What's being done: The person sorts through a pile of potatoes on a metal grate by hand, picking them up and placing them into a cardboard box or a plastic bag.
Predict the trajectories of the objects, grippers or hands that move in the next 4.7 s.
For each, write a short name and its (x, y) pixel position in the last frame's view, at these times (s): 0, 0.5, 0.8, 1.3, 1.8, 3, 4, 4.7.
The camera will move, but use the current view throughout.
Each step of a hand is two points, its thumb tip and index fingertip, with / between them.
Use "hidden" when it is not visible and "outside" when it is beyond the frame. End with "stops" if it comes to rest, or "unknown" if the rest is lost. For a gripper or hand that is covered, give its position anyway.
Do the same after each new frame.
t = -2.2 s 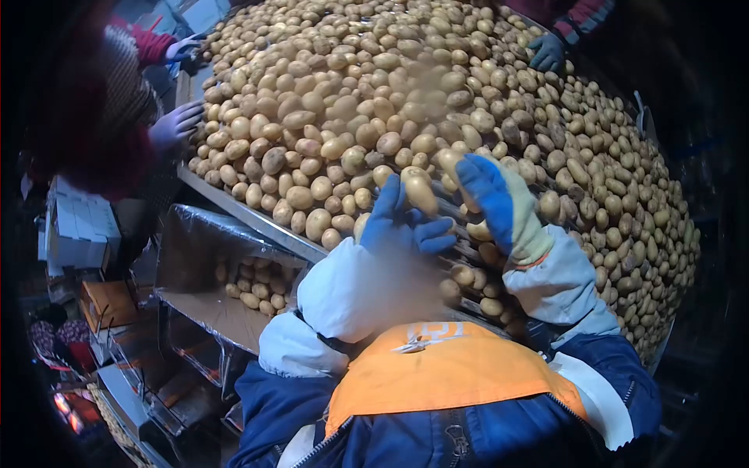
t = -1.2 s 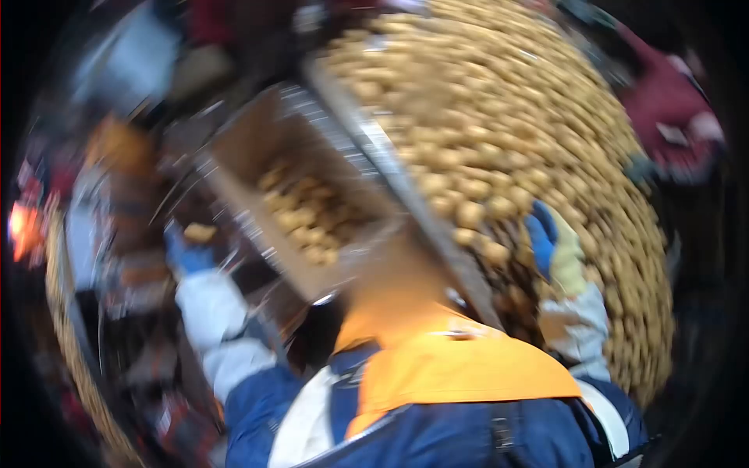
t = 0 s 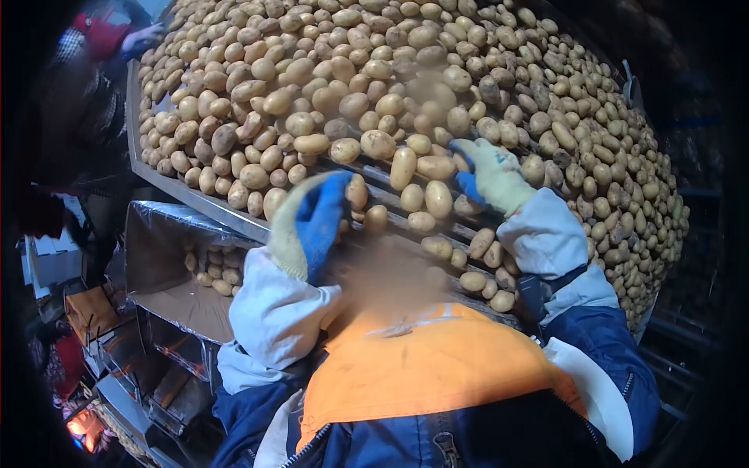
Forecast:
oval potato: (356, 192) (337, 269) (214, 423) hidden hidden hidden hidden hidden
brownish potato: hidden hidden hidden hidden (364, 236) (362, 252) hidden hidden
handful of long potatoes: hidden hidden hidden hidden hidden (415, 234) (415, 234) (426, 205)
left hand: (341, 180)/(346, 172) (334, 216)/(359, 212) (194, 408)/(196, 396) (278, 437)/(280, 437) (322, 268)/(317, 232) (333, 220)/(372, 211) (361, 215)/(364, 198) (376, 234)/(386, 202)
right hand: (461, 178)/(457, 142) (445, 185)/(441, 158) (415, 185)/(400, 162) (420, 176)/(415, 150) (488, 241)/(499, 201) (457, 191)/(464, 160) (470, 215)/(469, 201) (439, 246)/(434, 228)

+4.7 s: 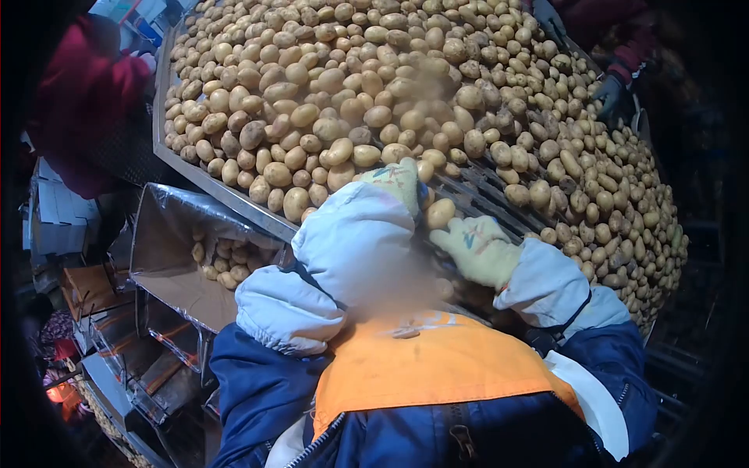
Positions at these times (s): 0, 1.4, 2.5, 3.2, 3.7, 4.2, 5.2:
handful of long potatoes: (441, 215) (222, 284) hidden hidden hidden hidden hidden
left hand: (395, 236)/(407, 207) (195, 325)/(218, 299) (211, 394)/(199, 395) (388, 198)/(386, 164) (411, 205)/(409, 185) (397, 230)/(399, 222) (421, 208)/(438, 181)
right hand: (448, 257)/(444, 240) (231, 229)/(225, 232) (299, 212)/(292, 183) (480, 154)/(506, 134) (537, 156)/(559, 150) (498, 231)/(520, 202) (469, 197)/(469, 172)

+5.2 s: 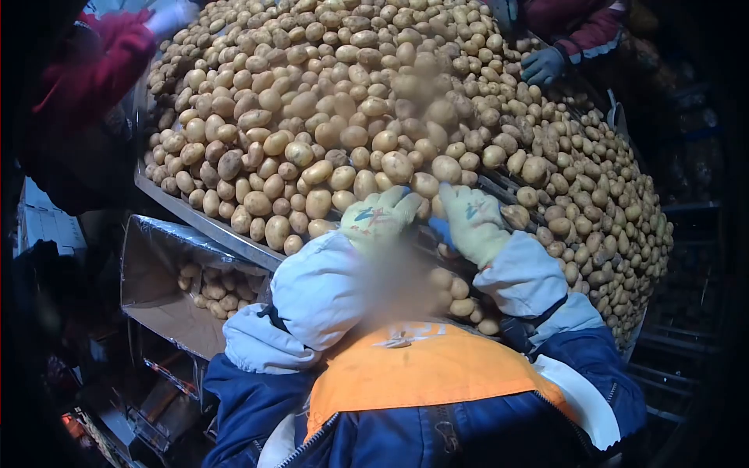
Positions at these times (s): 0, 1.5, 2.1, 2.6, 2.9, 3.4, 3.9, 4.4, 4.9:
oblong potato: hidden hidden hidden hidden hidden (399, 229) (386, 252) (351, 260) (310, 270)
oval yellow potato: hidden hidden hidden hidden hidden hidden hidden (360, 146) (396, 195)
left hand: (399, 230)/(415, 202) (215, 316)/(181, 305) (148, 331)/(131, 327) (407, 240)/(418, 206) (373, 197)/(373, 179) (385, 225)/(384, 213) (374, 208)/(398, 225) (383, 280)/(390, 230) (296, 260)/(312, 222)
right hand: (447, 212)/(445, 188) (341, 242)/(329, 205) (471, 171)/(489, 149) (453, 204)/(473, 173) (494, 227)/(500, 206) (438, 226)/(436, 191) (463, 261)/(467, 226) (374, 173)/(371, 130) (417, 175)/(389, 159)

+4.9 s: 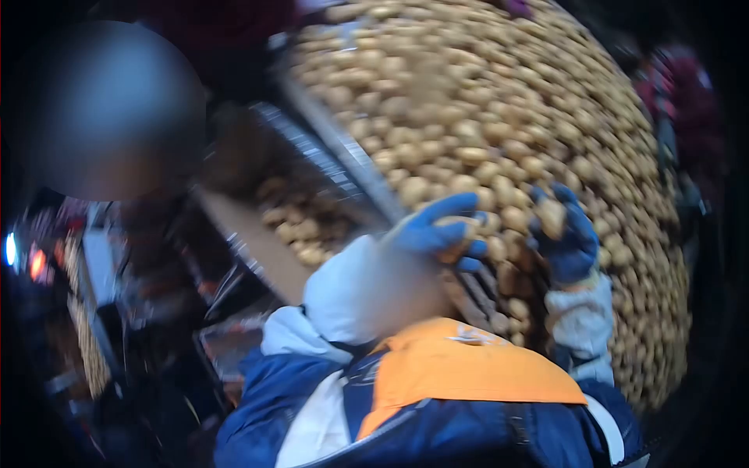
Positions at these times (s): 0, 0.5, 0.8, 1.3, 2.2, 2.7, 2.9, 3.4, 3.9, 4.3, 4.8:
oblong potato: (456, 240) (205, 347) hidden hidden hidden hidden hidden hidden hidden hidden hidden
oval yellow potato: (550, 216) (499, 239) (501, 229) (570, 260) hidden hidden hidden hidden hidden hidden hidden
pair of potatoes: hidden hidden hidden (479, 248) (441, 228) hidden hidden hidden hidden hidden hidden
small tan potato: hidden hidden hidden hidden hidden (571, 236) (554, 240) hidden hidden hidden hidden
left hand: (460, 224)/(473, 200) (215, 341)/(196, 332) (241, 296)/(242, 272) (494, 227)/(490, 234) (437, 192)/(462, 183) (442, 212)/(442, 190) (515, 245)/(514, 232) (420, 177)/(425, 132) (427, 115)/(440, 83) (395, 51)/(403, 25) (362, 77)/(361, 53)
right hand: (574, 210)/(554, 186) (510, 216)/(479, 203) (507, 219)/(491, 194) (571, 273)/(580, 258) (577, 251)/(591, 229) (561, 240)/(583, 219) (541, 249)/(559, 227) (481, 191)/(482, 144) (461, 131)/(444, 95) (414, 70)/(409, 40) (446, 116)/(440, 101)

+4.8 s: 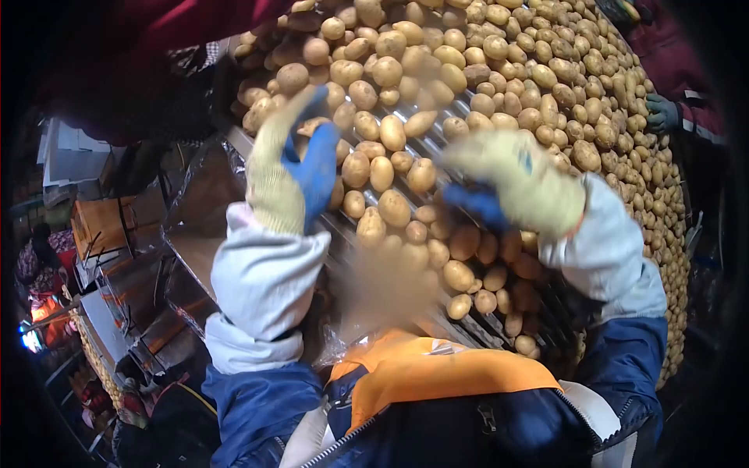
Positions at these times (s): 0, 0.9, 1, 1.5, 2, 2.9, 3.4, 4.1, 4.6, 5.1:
small dark potato: hidden (360, 224) (210, 237) hidden hidden hidden hidden hidden hidden hidden
left hand: (321, 129)/(312, 92) (397, 266)/(397, 238) (381, 295)/(385, 268) (343, 293)/(348, 264) (424, 295)/(449, 269) (389, 127)/(403, 97) (511, 312)/(517, 292) (497, 295)/(493, 277) (466, 253)/(483, 267) (479, 264)/(478, 279)
right hand: (451, 186)/(441, 159) (359, 253)/(344, 198) (221, 264)/(190, 204) (315, 214)/(310, 161) (554, 317)/(582, 281) (530, 236)/(535, 207) (554, 250)/(555, 235) (513, 214)/(508, 196) (578, 248)/(599, 216) (581, 310)/(593, 290)

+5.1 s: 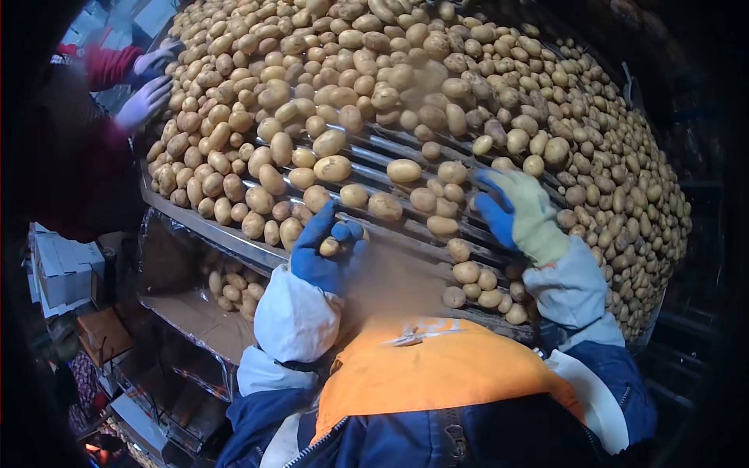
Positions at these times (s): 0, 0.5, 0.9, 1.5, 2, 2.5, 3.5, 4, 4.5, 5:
handful of small potatoes: (330, 246) (339, 242) (341, 235) (343, 233) (364, 227) (353, 227) (332, 227) (346, 226) (362, 218) hidden
left hand: (327, 207)/(332, 219) (329, 212)/(345, 217) (322, 206)/(352, 210) (327, 205)/(360, 205) (350, 196)/(389, 193) (326, 196)/(355, 191) (311, 196)/(338, 193) (324, 193)/(360, 189) (332, 187)/(374, 175) (345, 200)/(370, 185)
right hand: (483, 202)/(482, 175) (511, 193)/(511, 177) (479, 200)/(471, 189) (427, 193)/(427, 192) (406, 206)/(408, 181) (370, 76)/(384, 47) (421, 158)/(420, 130) (425, 153)/(426, 136) (379, 226)/(384, 188) (434, 131)/(436, 115)

